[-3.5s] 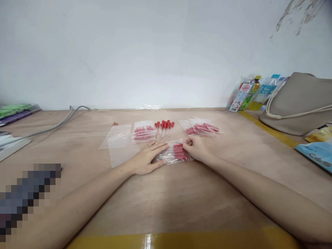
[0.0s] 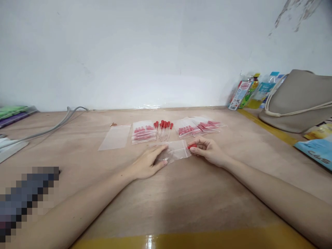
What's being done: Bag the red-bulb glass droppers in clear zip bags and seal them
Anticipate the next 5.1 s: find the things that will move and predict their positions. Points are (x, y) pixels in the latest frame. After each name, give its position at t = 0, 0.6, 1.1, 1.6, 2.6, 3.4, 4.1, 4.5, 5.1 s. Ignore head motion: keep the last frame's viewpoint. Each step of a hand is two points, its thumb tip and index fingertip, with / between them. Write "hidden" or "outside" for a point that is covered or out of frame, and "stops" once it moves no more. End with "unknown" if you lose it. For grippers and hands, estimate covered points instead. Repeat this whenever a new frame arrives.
red-bulb glass dropper: (186, 149) (187, 153) (185, 152) (185, 150) (180, 156) (178, 158) stops
red-bulb glass dropper: hidden hidden hidden hidden hidden (170, 130) (170, 129) (179, 129) (199, 141)
left hand: (167, 162)/(170, 146) (165, 165)/(169, 152) (166, 165)/(171, 156) (166, 165)/(171, 155) (166, 163)/(165, 158) (165, 162)/(170, 156) (165, 164)/(172, 153) stops
right hand: (191, 150)/(191, 146) (191, 152)/(191, 152) (191, 149)/(192, 144) (186, 156)/(193, 158) (189, 157)/(189, 149) (192, 149)/(196, 149) (170, 127)/(171, 127) (179, 119)/(178, 118) (205, 132)/(208, 133)

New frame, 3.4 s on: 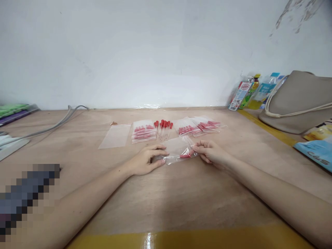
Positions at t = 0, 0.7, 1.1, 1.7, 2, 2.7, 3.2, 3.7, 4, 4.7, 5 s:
red-bulb glass dropper: (170, 129) (170, 128) (179, 129) (198, 141) (181, 150) (174, 155) stops
red-bulb glass dropper: hidden hidden hidden hidden hidden (167, 128) (167, 128) (183, 123) (206, 136) (183, 148) (181, 149)
left hand: (164, 162)/(170, 155) (165, 163)/(171, 152) (165, 162)/(171, 153) (164, 162)/(171, 153) (165, 162)/(170, 148) (165, 163)/(170, 150) (166, 163)/(171, 151) (166, 161)/(171, 152) (165, 161)/(171, 151) (165, 161)/(171, 146) unknown
right hand: (191, 148)/(195, 149) (170, 127)/(171, 127) (179, 119)/(178, 117) (205, 132)/(208, 133) (192, 150)/(194, 148) (192, 138)/(193, 137) (169, 128)/(169, 129) (181, 122)/(182, 113) (205, 133)/(214, 125) (190, 148)/(189, 146) (190, 148)/(187, 146)

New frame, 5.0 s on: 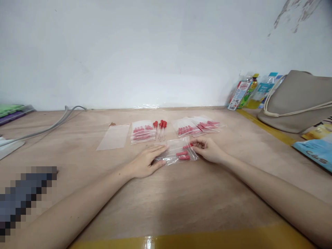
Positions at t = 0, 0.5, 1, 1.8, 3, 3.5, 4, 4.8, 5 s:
red-bulb glass dropper: (181, 149) (174, 155) stops
red-bulb glass dropper: hidden (164, 129) (165, 130) (202, 135) (175, 150) stops
red-bulb glass dropper: hidden hidden hidden (172, 129) (172, 129) (172, 129) (177, 124) (193, 142) (189, 145)
right hand: (190, 149)/(187, 147) (192, 135)/(191, 134) (161, 128)/(167, 122) (202, 132)/(211, 125) (186, 147)/(187, 149) (181, 131)/(182, 131) (174, 124)/(178, 113) (198, 136)/(203, 137) (192, 145)/(194, 144)

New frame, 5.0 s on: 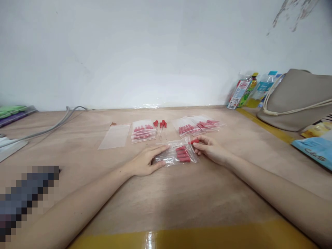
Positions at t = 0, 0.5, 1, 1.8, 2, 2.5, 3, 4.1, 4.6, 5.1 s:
clear zip bag: (175, 152) (176, 153) (175, 152) (177, 152) (177, 153) (189, 125) stops
clear zip bag: (115, 137) (115, 137) (115, 137) (115, 137) (115, 137) (115, 137) (115, 137) (167, 157) stops
red-bulb glass dropper: (189, 144) (185, 145) (178, 148) (172, 149) (172, 149) hidden hidden hidden hidden hidden
red-bulb glass dropper: hidden hidden hidden hidden hidden hidden (165, 129) (171, 134) (178, 139) (182, 142)
right hand: (192, 144)/(194, 143) (188, 146)/(189, 144) (186, 148)/(183, 147) (187, 137)/(189, 141) (184, 142)/(188, 145) (198, 119)/(199, 120) (193, 124)/(200, 132) (170, 136)/(169, 139) (190, 146)/(187, 145) (182, 142)/(180, 140)

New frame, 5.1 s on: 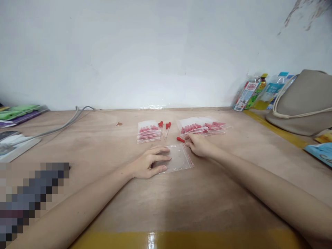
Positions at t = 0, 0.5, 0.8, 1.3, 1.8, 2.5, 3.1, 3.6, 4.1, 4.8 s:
clear zip bag: (174, 158) (174, 159) (175, 158) (174, 154) (172, 154) (178, 155) (178, 153) (175, 152) (178, 153) (178, 152)
red-bulb glass dropper: (186, 143) (202, 142) (198, 142) (184, 151) (182, 152) (179, 157) stops
red-bulb glass dropper: hidden hidden hidden (168, 129) (168, 129) (168, 129) (168, 129) (168, 129) (179, 133) (204, 140)
left hand: (166, 168)/(173, 160) (167, 168)/(173, 158) (167, 168)/(173, 158) (167, 165)/(172, 151) (167, 165)/(173, 152) (168, 165)/(173, 155) (166, 162)/(171, 152) stops
right hand: (187, 143)/(184, 141) (199, 140)/(209, 127) (195, 140)/(204, 132) (195, 149)/(194, 147) (192, 147)/(193, 148) (189, 153)/(188, 152) (190, 135)/(189, 137) (167, 128)/(169, 128) unknown

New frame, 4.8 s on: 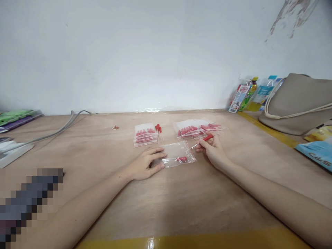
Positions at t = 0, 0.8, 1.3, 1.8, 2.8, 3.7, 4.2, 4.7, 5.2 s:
red-bulb glass dropper: (201, 142) (175, 153) (174, 159) stops
red-bulb glass dropper: (160, 134) (160, 134) (160, 134) (161, 135) (201, 141) (175, 156) stops
red-bulb glass dropper: hidden hidden hidden hidden (161, 132) (161, 132) (161, 132) (160, 133) (208, 137)
right hand: (199, 138)/(205, 133) (185, 153)/(187, 154) (191, 144)/(188, 144) (161, 133)/(162, 133) (199, 138)/(209, 133) (185, 152)/(189, 153) (180, 135)/(179, 136) (161, 132)/(163, 126) (205, 136)/(213, 126)

